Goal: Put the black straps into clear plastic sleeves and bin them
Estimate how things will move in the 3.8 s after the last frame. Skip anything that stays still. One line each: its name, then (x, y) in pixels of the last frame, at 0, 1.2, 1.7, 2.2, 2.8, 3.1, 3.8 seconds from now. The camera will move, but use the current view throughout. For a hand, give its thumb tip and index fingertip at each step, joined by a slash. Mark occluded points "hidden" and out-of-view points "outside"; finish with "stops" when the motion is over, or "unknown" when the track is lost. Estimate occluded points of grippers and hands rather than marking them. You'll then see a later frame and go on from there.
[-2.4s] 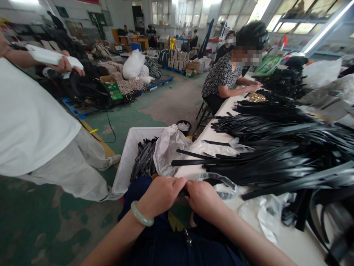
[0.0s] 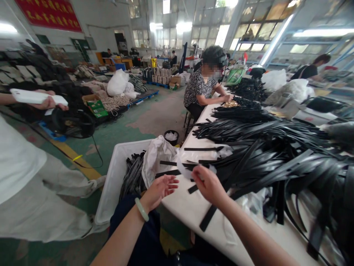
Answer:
clear plastic sleeve: (185, 169) (156, 200) (134, 197) (138, 209) (118, 239) (184, 215) (186, 222)
left hand: (169, 174)/(175, 179) (104, 191)/(103, 198) unknown
right hand: (194, 173)/(193, 176) (224, 212)/(226, 216) (219, 199)/(221, 204) (214, 216)/(215, 223) (212, 206)/(221, 226) (207, 202)/(213, 211) (206, 199)/(213, 205)

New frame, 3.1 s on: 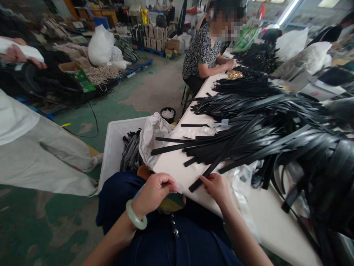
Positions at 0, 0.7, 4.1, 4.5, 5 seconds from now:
clear plastic sleeve: (178, 188) (179, 193) (211, 190) (202, 185) (198, 195)
black strap: (228, 150) (230, 149) (296, 191) (299, 164) (297, 173)
left hand: (179, 186)/(177, 192) (178, 193)/(177, 196) (216, 186)/(209, 188) (211, 178)/(208, 181) (220, 181)/(216, 185)

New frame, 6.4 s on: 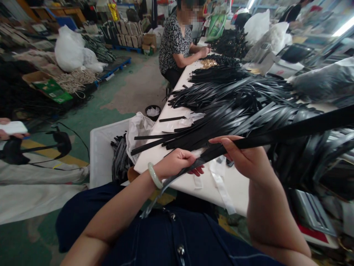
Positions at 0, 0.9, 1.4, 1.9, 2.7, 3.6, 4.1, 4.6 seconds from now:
clear plastic sleeve: (169, 183) (183, 170) (225, 151) (209, 153) (221, 140) (203, 167) (169, 210) (167, 215)
black strap: (260, 140) (233, 136) (228, 150) (213, 151) (221, 140) (203, 167) (168, 207) (167, 215)
left hand: (203, 158)/(203, 170) (228, 155)/(218, 158) (163, 189)/(164, 200) (122, 206)/(131, 188) (171, 175)/(178, 189) (167, 201)/(168, 199) (148, 171)/(146, 174) (147, 185)/(148, 184)
right hand: (223, 141)/(212, 141) (245, 126)/(233, 112) unknown

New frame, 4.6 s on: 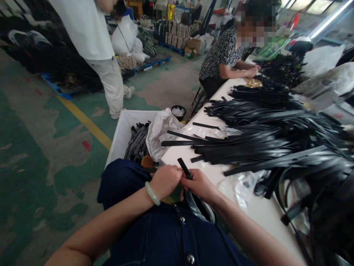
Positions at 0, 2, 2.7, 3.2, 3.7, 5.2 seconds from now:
clear plastic sleeve: hidden hidden (206, 190) (182, 177) (157, 162) (165, 151)
right hand: (178, 179)/(187, 187) (220, 181)/(226, 172) (209, 194)/(207, 191) (211, 166)/(212, 154) (215, 158)/(214, 149) (187, 178)/(190, 175)

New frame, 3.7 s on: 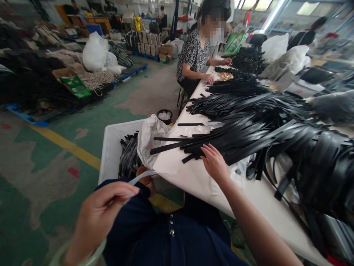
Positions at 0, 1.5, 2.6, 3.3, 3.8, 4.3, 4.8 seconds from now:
clear plastic sleeve: (141, 177) (151, 162) (97, 211) (88, 194) (104, 186) (116, 186) (170, 181)
black strap: hidden (212, 150) (198, 151) (190, 185) (192, 188) (189, 192) (200, 174)
left hand: (137, 194)/(141, 196) (162, 184)/(166, 186) (150, 199)/(158, 201) (147, 190)/(153, 195) (179, 188)/(179, 195) (178, 190)/(175, 196) (170, 173)/(171, 164)
right hand: (203, 156)/(201, 147) (177, 184)/(180, 180) (170, 194)/(174, 197) (202, 185)/(206, 192) (199, 187)/(198, 188) (196, 186)/(201, 191) (205, 174)/(210, 179)

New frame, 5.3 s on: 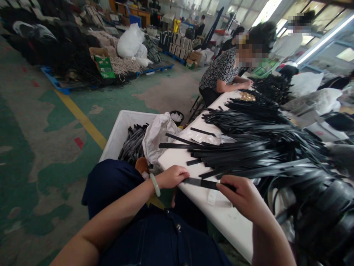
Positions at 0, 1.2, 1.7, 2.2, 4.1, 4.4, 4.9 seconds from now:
clear plastic sleeve: (192, 181) (187, 173) (202, 177) (211, 172) hidden hidden hidden
black strap: (218, 185) (205, 174) (214, 178) (220, 173) hidden hidden hidden
left hand: (191, 175)/(181, 181) (185, 165)/(180, 174) (192, 168)/(187, 176) (163, 174)/(159, 180) (106, 153)/(104, 156) (142, 147)/(141, 144) (204, 207)/(213, 202)
right hand: (217, 184)/(229, 197) (205, 194)/(204, 195) (194, 166)/(181, 158) (249, 163)/(235, 161) (187, 148)/(189, 139) (209, 205)/(223, 190) (204, 214)/(198, 206)

